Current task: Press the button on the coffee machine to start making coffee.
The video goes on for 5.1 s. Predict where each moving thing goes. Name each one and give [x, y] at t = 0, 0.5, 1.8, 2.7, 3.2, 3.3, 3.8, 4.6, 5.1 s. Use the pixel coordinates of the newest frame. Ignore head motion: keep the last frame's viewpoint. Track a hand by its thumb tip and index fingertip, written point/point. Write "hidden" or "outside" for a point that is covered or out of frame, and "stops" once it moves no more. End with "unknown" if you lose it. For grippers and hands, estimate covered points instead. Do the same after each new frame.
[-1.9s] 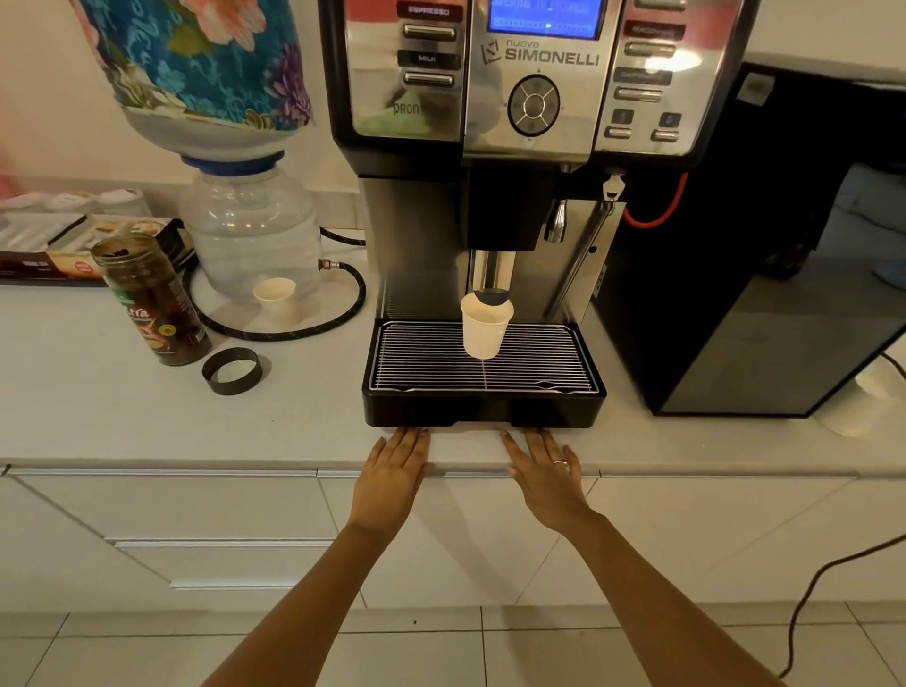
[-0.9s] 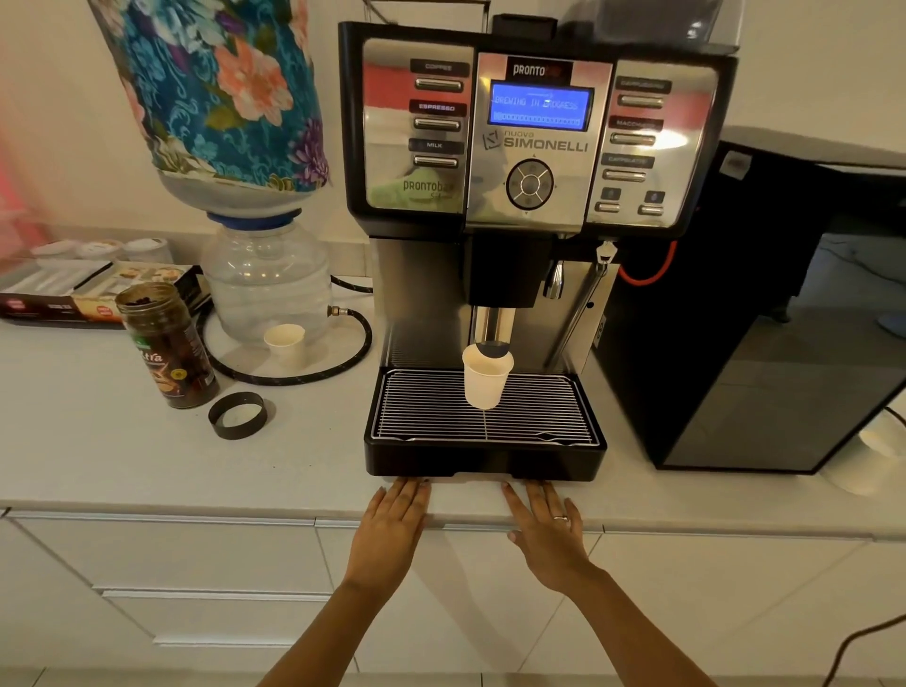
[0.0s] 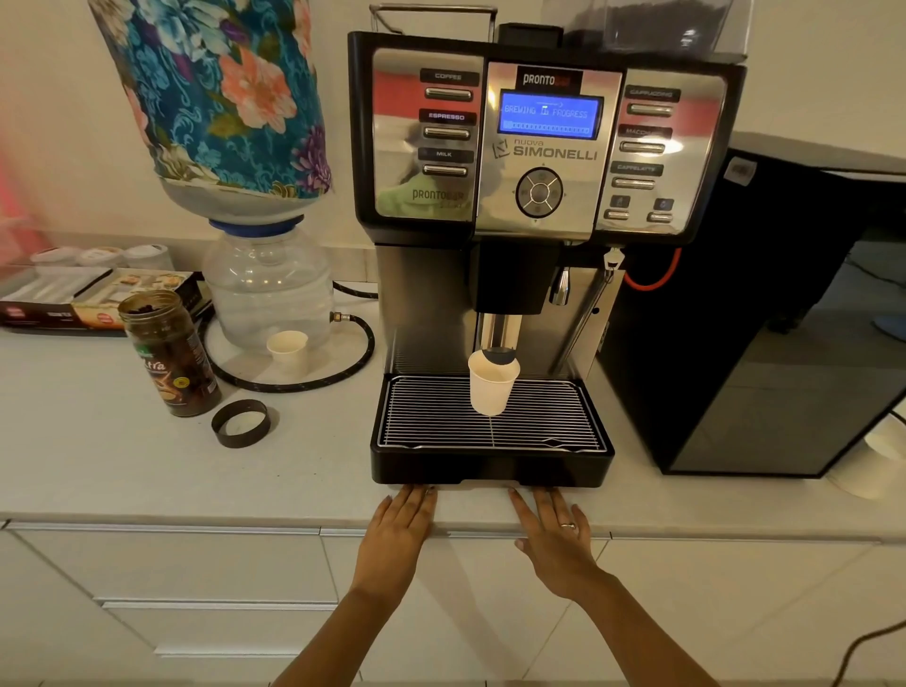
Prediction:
left hand: [419, 561]/[428, 501] [430, 556]/[429, 503] [452, 561]/[424, 508] [444, 602]/[427, 514] [452, 600]/[429, 511] [452, 599]/[429, 511] [440, 601]/[430, 509] [423, 601]/[429, 511] [423, 605]/[428, 512]
right hand: [522, 596]/[520, 516] [518, 539]/[515, 485] [514, 542]/[516, 485] [511, 547]/[517, 484] [511, 545]/[517, 483] [512, 545]/[516, 483] [511, 544]/[518, 481] [506, 542]/[521, 481] [505, 558]/[517, 491]

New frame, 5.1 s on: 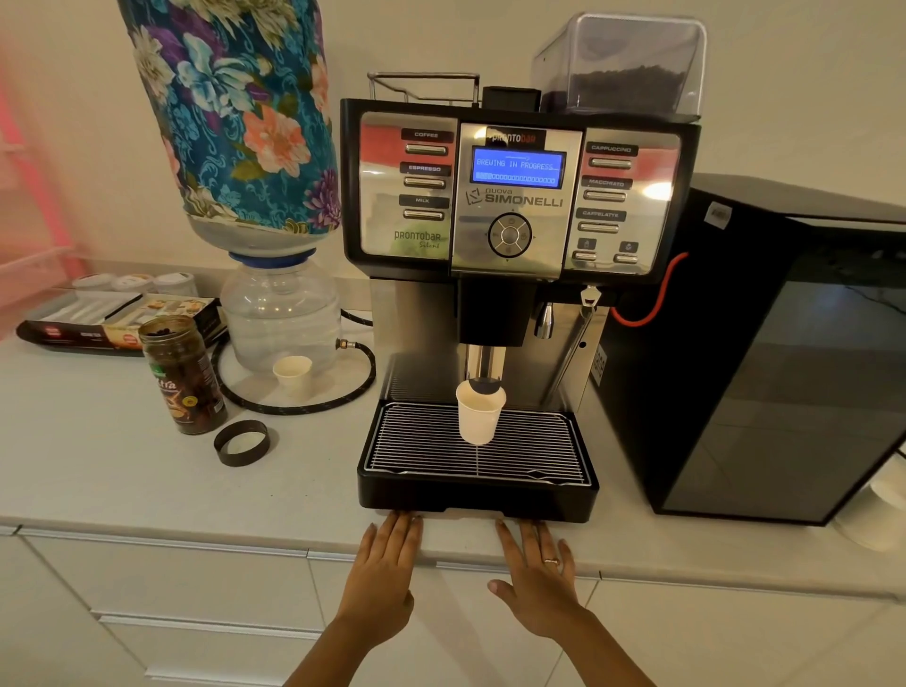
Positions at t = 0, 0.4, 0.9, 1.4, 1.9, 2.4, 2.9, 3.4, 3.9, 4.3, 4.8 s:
right hand: [488, 592]/[504, 523] [484, 623]/[504, 548] [488, 577]/[504, 509] [491, 578]/[505, 515] [482, 623]/[502, 545] [482, 623]/[503, 544] [482, 617]/[503, 539] stops

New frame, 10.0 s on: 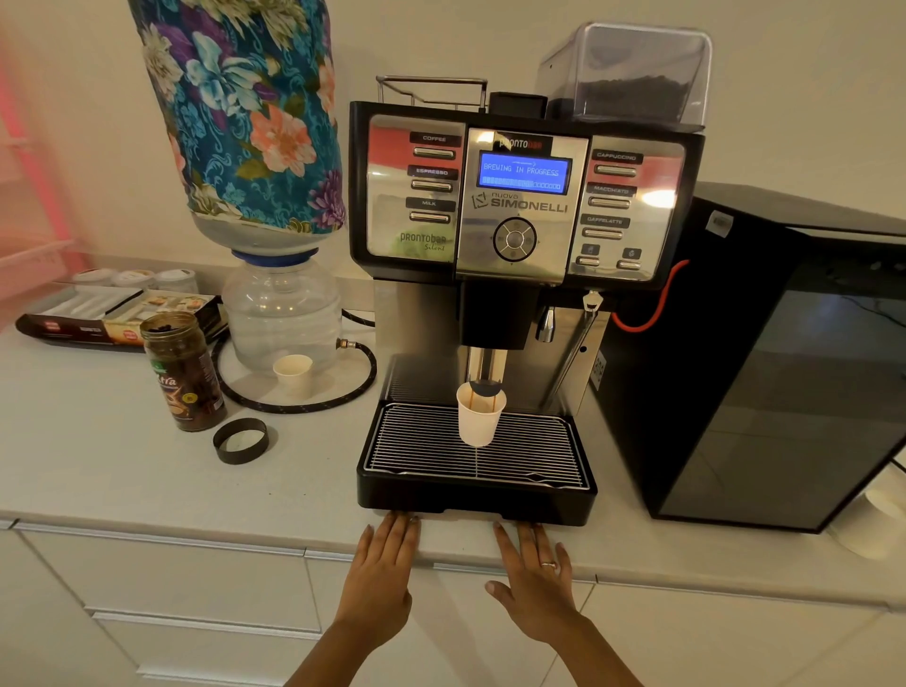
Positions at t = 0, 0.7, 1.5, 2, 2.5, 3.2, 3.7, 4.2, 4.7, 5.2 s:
left hand: [400, 633]/[412, 540] [400, 633]/[412, 540] [400, 631]/[412, 540] [401, 630]/[412, 542] [399, 628]/[410, 542] [401, 590]/[410, 521] [404, 574]/[413, 516] [401, 581]/[411, 519] [399, 594]/[410, 525] [399, 598]/[410, 526]
right hand: [479, 620]/[499, 545] [478, 618]/[499, 545] [479, 621]/[500, 548] [481, 627]/[501, 552] [485, 594]/[499, 527] [489, 573]/[500, 518] [519, 563]/[502, 524] [520, 568]/[503, 527] [517, 566]/[503, 527] [517, 582]/[502, 538]

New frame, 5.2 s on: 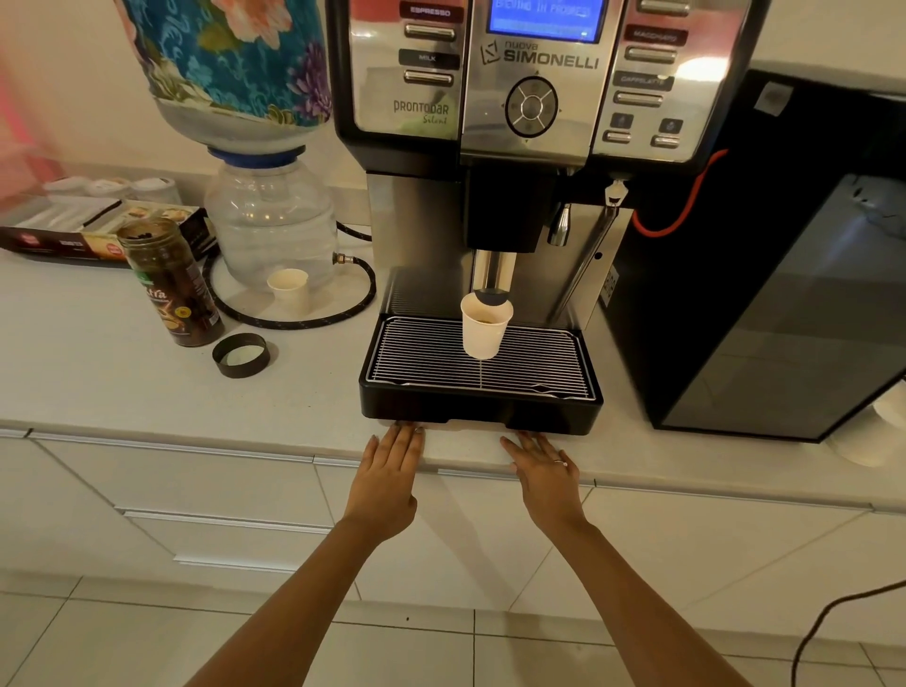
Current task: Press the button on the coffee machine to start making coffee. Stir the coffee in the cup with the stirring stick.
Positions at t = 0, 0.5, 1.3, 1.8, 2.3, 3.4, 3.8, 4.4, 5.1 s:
thin wooden stirring stick: hidden hidden hidden hidden [289, 272] [290, 254] [270, 262] [417, 339] [524, 384]
left hand: [405, 498]/[415, 435] [407, 491]/[416, 433] [377, 450]/[388, 439] [260, 332]/[263, 349] [292, 284]/[277, 251] [275, 268]/[256, 239] [288, 301]/[284, 271] [414, 359]/[390, 316] [438, 375]/[396, 329]
right hand: [519, 485]/[505, 446] [525, 514]/[507, 466] [475, 468]/[471, 463] [274, 353]/[281, 364] [297, 265]/[307, 262] [319, 258]/[312, 255] [310, 280]/[312, 276] [467, 353]/[465, 344] [574, 401]/[567, 389]

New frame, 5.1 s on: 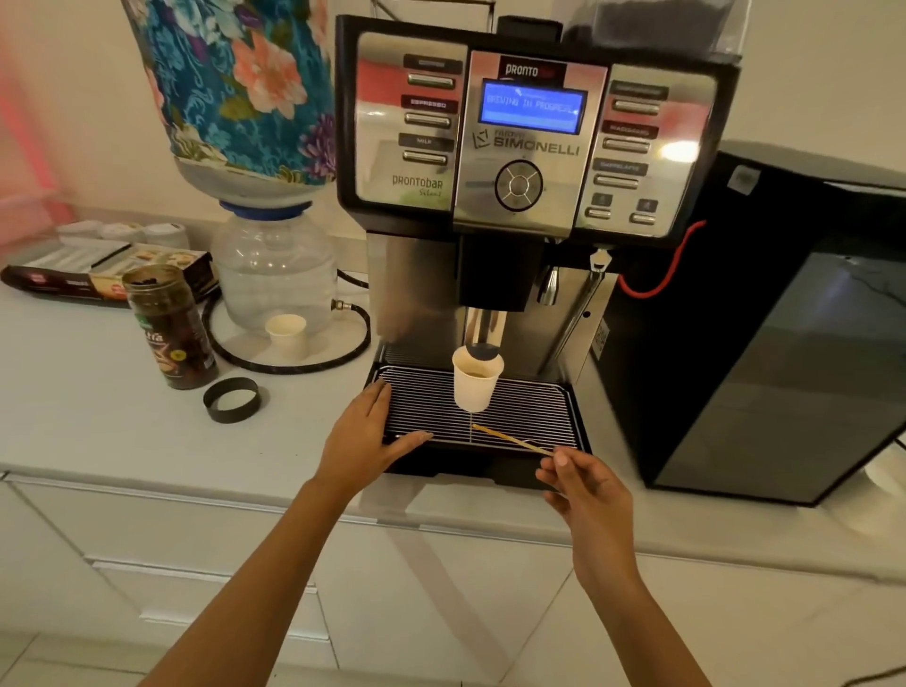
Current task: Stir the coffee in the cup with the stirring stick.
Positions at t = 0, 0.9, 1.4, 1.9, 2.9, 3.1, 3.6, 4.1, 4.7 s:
white paper coffee cup: [476, 380] [476, 380] [476, 380] [476, 378] [434, 380] [419, 384] stops
thin wooden stirring stick: [512, 441] [497, 419] [491, 408] [524, 411] [481, 372] [434, 378] [430, 381] [425, 375] [429, 384]
left hand: [427, 428]/[388, 379] [422, 426]/[388, 383] [422, 422]/[390, 386] [477, 388]/[439, 346] [448, 399]/[426, 353] [436, 405]/[416, 357] stops
right hand: [563, 460]/[556, 447] [539, 435]/[536, 424] [524, 420]/[526, 414] [569, 411]/[570, 404] [509, 378]/[509, 370] [447, 379]/[450, 373] [437, 374]/[437, 368] stops

